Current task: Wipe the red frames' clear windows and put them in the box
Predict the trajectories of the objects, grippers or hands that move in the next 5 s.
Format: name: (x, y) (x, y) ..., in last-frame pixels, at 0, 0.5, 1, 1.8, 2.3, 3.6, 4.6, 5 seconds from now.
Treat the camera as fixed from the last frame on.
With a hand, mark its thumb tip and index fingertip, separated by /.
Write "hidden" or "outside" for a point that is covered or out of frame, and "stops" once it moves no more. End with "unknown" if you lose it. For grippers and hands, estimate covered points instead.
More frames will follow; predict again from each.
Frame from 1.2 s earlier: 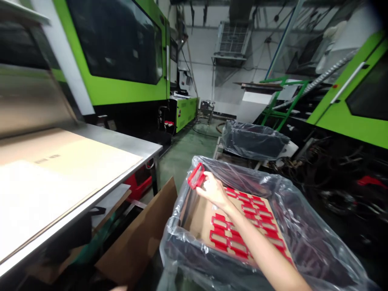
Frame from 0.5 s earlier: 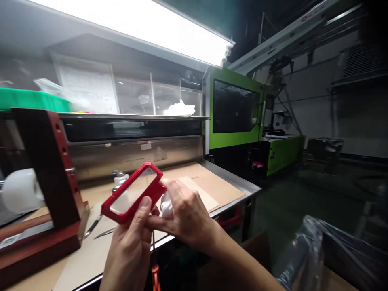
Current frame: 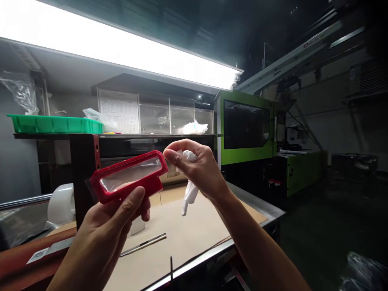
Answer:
red frame with clear window: (129, 177) (122, 172) (118, 164) (103, 161) (104, 159) (103, 162) (102, 165) (98, 172)
white wiping cloth: (190, 183) (179, 170) (158, 194) (161, 183) (155, 199) (145, 198) (142, 204) (142, 208)
left hand: (149, 192)/(148, 200) (134, 183)/(143, 187) (131, 171)/(143, 173) (112, 173)/(125, 176) (111, 171)/(124, 175) (105, 172)/(126, 181) (106, 175)/(119, 187) (98, 183)/(116, 186)
right hand: (159, 157)/(165, 156) (152, 160)/(156, 163) (133, 185)/(130, 188) (127, 141)/(146, 157) (133, 144)/(147, 158) (135, 147)/(138, 159) (137, 146)/(136, 163) (122, 161)/(121, 167)

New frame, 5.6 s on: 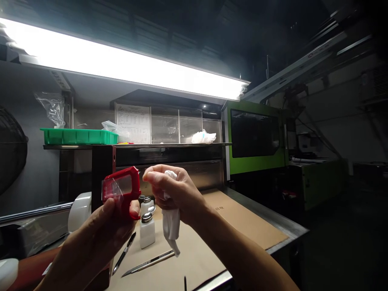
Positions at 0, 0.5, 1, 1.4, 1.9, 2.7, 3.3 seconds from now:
red frame with clear window: (124, 185) (122, 186) (120, 140) (125, 105) (125, 105) (119, 124) (111, 140)
white wiping cloth: (171, 217) (167, 220) (151, 196) (155, 172) (162, 168) (163, 166) (156, 211)
right hand: (145, 171)/(144, 181) (141, 176)/(151, 188) (132, 154)/(141, 155) (136, 129)/(145, 132) (154, 109)/(158, 125) (160, 154)/(137, 124) (155, 140)/(137, 135)

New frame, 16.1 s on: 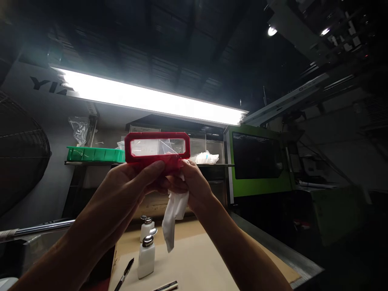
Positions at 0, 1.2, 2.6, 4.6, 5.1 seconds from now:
red frame with clear window: (158, 150) (148, 134) (131, 137) hidden hidden
white wiping cloth: (175, 210) (168, 199) (164, 210) outside outside
right hand: (170, 161)/(179, 172) (160, 150)/(174, 162) (162, 165)/(150, 187) outside outside

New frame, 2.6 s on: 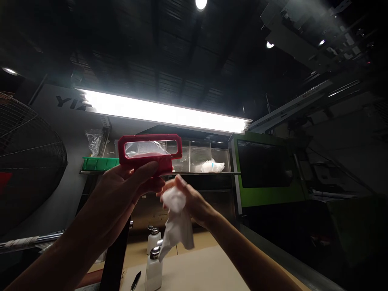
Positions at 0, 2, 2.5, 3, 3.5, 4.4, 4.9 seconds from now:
red frame with clear window: (150, 151) hidden hidden (114, 237) (115, 232) (109, 235) (112, 232)
white wiping cloth: (176, 218) outside outside outside (185, 250) (163, 251) (162, 250)
right hand: (174, 175)/(163, 196) outside outside (246, 278)/(250, 287) (180, 246)/(175, 250) (161, 258)/(165, 256) (161, 258)/(165, 255)

